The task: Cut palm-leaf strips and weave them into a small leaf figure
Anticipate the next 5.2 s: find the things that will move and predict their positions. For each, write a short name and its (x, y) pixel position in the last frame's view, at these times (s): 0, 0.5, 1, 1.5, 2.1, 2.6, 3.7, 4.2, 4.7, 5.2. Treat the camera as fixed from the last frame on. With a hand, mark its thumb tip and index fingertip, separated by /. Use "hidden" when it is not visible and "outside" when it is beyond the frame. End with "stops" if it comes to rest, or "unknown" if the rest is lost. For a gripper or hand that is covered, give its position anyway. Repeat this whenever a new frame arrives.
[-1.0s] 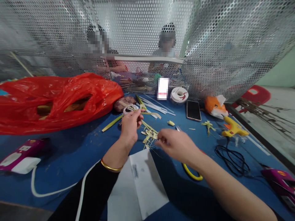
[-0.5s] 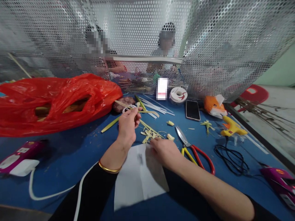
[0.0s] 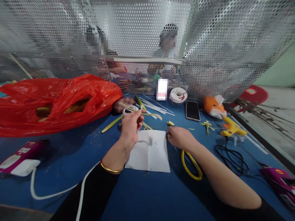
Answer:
long palm-leaf weaving strips: (144, 114) (146, 116) (157, 125) (162, 134) (159, 135) (166, 144) (169, 150) (165, 143) (162, 133) (162, 134)
small folded yellow leaf piece: (162, 138) (153, 139) (155, 146) stops
left hand: (142, 110)/(145, 111) (145, 112)/(148, 113) (160, 118)/(164, 122) (164, 132)/(164, 132) (162, 127)/(166, 133) (169, 140)/(171, 145) (173, 154)/(175, 161) (169, 140)/(171, 143) (165, 134)/(166, 130) (167, 137)/(167, 132)
right hand: (172, 134)/(171, 135) (155, 138)/(154, 136) (169, 130)/(169, 125) (167, 138)/(170, 147) (177, 129)/(168, 134) (169, 134)/(172, 139) (166, 140)/(169, 143) (176, 131)/(173, 134) (159, 143)/(159, 153) (160, 148)/(163, 159)

